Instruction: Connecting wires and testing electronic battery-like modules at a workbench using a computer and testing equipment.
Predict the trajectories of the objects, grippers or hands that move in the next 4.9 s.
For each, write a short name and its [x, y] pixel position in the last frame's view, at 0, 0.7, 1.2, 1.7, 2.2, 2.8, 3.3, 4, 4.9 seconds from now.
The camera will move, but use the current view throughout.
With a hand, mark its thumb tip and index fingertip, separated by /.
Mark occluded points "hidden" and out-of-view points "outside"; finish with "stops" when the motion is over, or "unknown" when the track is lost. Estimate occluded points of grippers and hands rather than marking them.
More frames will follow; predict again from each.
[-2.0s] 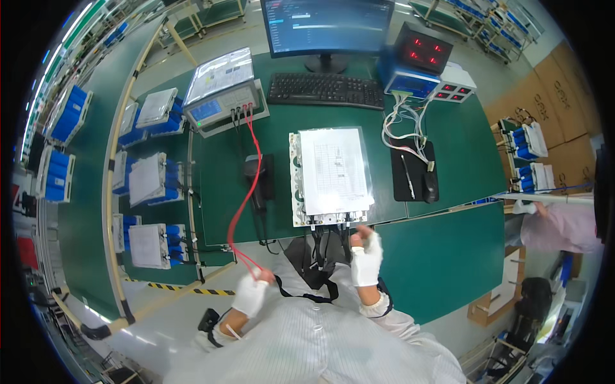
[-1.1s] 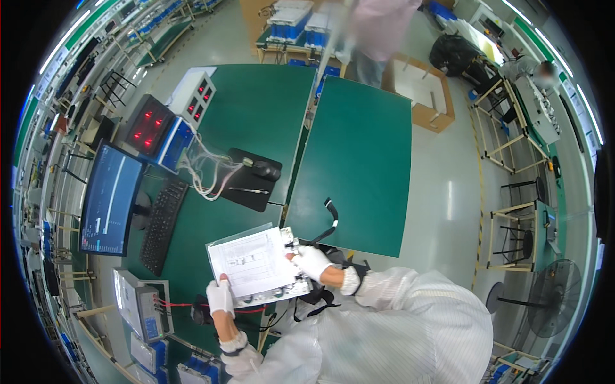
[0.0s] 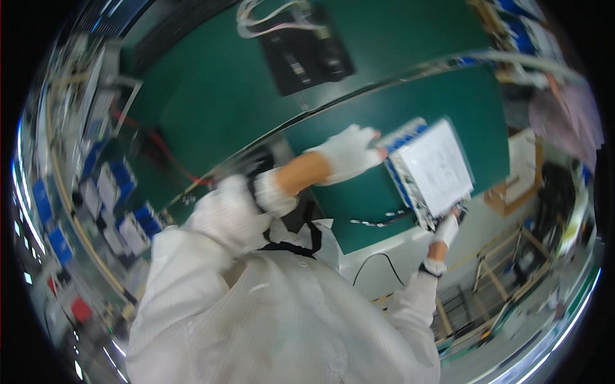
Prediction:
blue battery module with paper sheet: [431, 171] [444, 164] stops
blue battery module with paper sheet: [62, 246] [62, 246] [62, 246] [61, 246] [65, 272] [77, 273] [71, 275] [147, 246] [192, 106]
left hand: [375, 154]/[367, 144] outside [81, 319]/[81, 316] [93, 288]/[96, 288] [80, 291]/[88, 280] [79, 282]/[81, 272] [84, 299]/[86, 299] [116, 255]/[124, 236] [159, 116]/[177, 123]
right hand: [452, 209]/[447, 207] [354, 173]/[347, 173] [48, 232]/[54, 232] [51, 245]/[54, 238] [78, 277]/[76, 273] [62, 273]/[62, 263] [50, 250]/[52, 234] [167, 224]/[179, 192] [225, 77]/[243, 73]

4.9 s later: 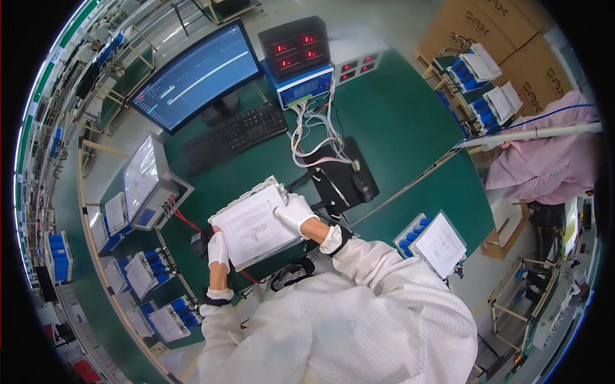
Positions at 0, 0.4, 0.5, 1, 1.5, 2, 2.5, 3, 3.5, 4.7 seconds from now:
blue battery module with paper sheet: [255, 227] [289, 208] stops
white test wire harness with connectors: [317, 137] [317, 137] [317, 137] [315, 136] [319, 122] [316, 123] [315, 124] [314, 124] [313, 124] [320, 129]
left hand: [214, 227]/[226, 234] [248, 193]/[237, 184] [280, 170]/[270, 163] [295, 133]/[299, 135] [315, 137]/[314, 138] [316, 138]/[315, 140] [314, 137]/[313, 139] [313, 139]/[313, 140] [314, 138]/[313, 141] [324, 154]/[326, 159]
right hand: [279, 206]/[287, 201] [312, 170]/[306, 162] [307, 169]/[298, 156] [336, 143]/[339, 135] [337, 121]/[326, 118] [331, 127]/[323, 119] [330, 128]/[324, 121] [327, 129]/[322, 121] [327, 130]/[322, 122] [355, 144]/[347, 138]

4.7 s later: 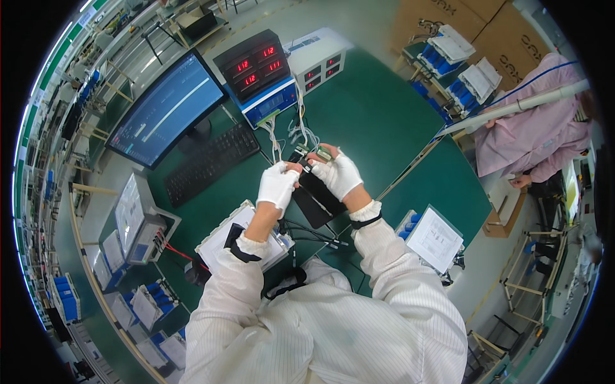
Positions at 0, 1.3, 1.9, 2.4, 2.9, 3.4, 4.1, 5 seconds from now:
black computer mouse: hidden hidden hidden [324, 204] [324, 204] [324, 204] [305, 210] [307, 216]
left hand: [299, 167]/[302, 171] [302, 168]/[303, 170] [303, 167]/[304, 170] [287, 206]/[282, 203] [290, 240]/[282, 235] [290, 239]/[282, 235] [214, 280]/[194, 282] [213, 284]/[204, 276]
right hand: [330, 151]/[322, 146] [317, 157]/[310, 148] [315, 161]/[308, 151] [334, 178]/[339, 162] [303, 261]/[302, 257] [312, 245]/[315, 242] [341, 194]/[341, 178] [342, 196]/[339, 182]

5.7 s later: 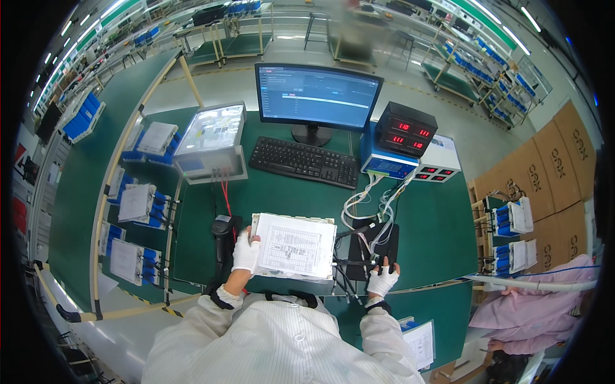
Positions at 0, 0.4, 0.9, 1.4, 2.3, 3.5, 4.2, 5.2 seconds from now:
left hand: [254, 239]/[247, 228] [260, 239]/[249, 226] [260, 239]/[249, 226] [259, 238]/[250, 225] [259, 238]/[249, 225] [260, 238]/[249, 226] [261, 238]/[249, 225] [228, 240]/[215, 228]

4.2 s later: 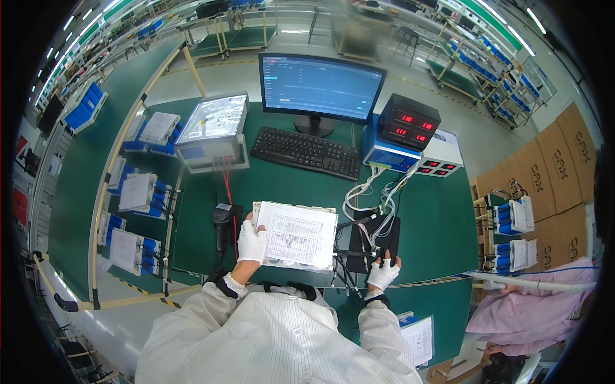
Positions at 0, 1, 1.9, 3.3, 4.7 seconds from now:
left hand: [261, 227]/[250, 214] [228, 230]/[215, 218] [223, 239]/[223, 233] [221, 242]/[223, 238] [223, 227]/[209, 214]

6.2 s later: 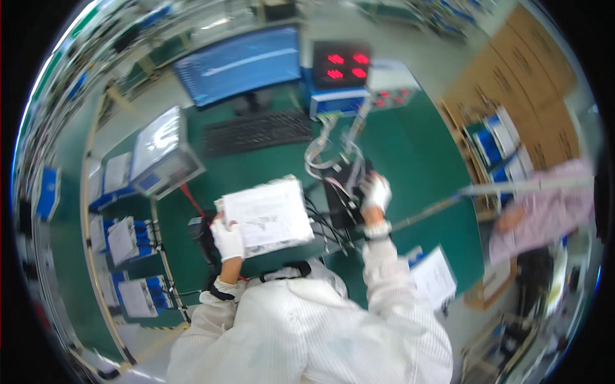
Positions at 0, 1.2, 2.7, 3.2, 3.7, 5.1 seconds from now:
blue battery module with paper sheet: [265, 217] [265, 217] [268, 243] stops
red test leads: [197, 206] [197, 206] [197, 206] [197, 206] [197, 206] [195, 193]
white test wire harness with connectors: [334, 158] [338, 159] [347, 155] stops
black computer mouse: [368, 182] hidden [374, 210] stops
left hand: [232, 224]/[221, 212] [229, 223]/[221, 211] [258, 184]/[253, 191] [255, 192]/[250, 188] [215, 287]/[214, 279] [216, 275]/[227, 270]
right hand: [372, 177]/[371, 174] [360, 198]/[354, 195] [265, 276]/[265, 271] [297, 286]/[300, 278] [296, 276]/[295, 270] [281, 286]/[279, 288]

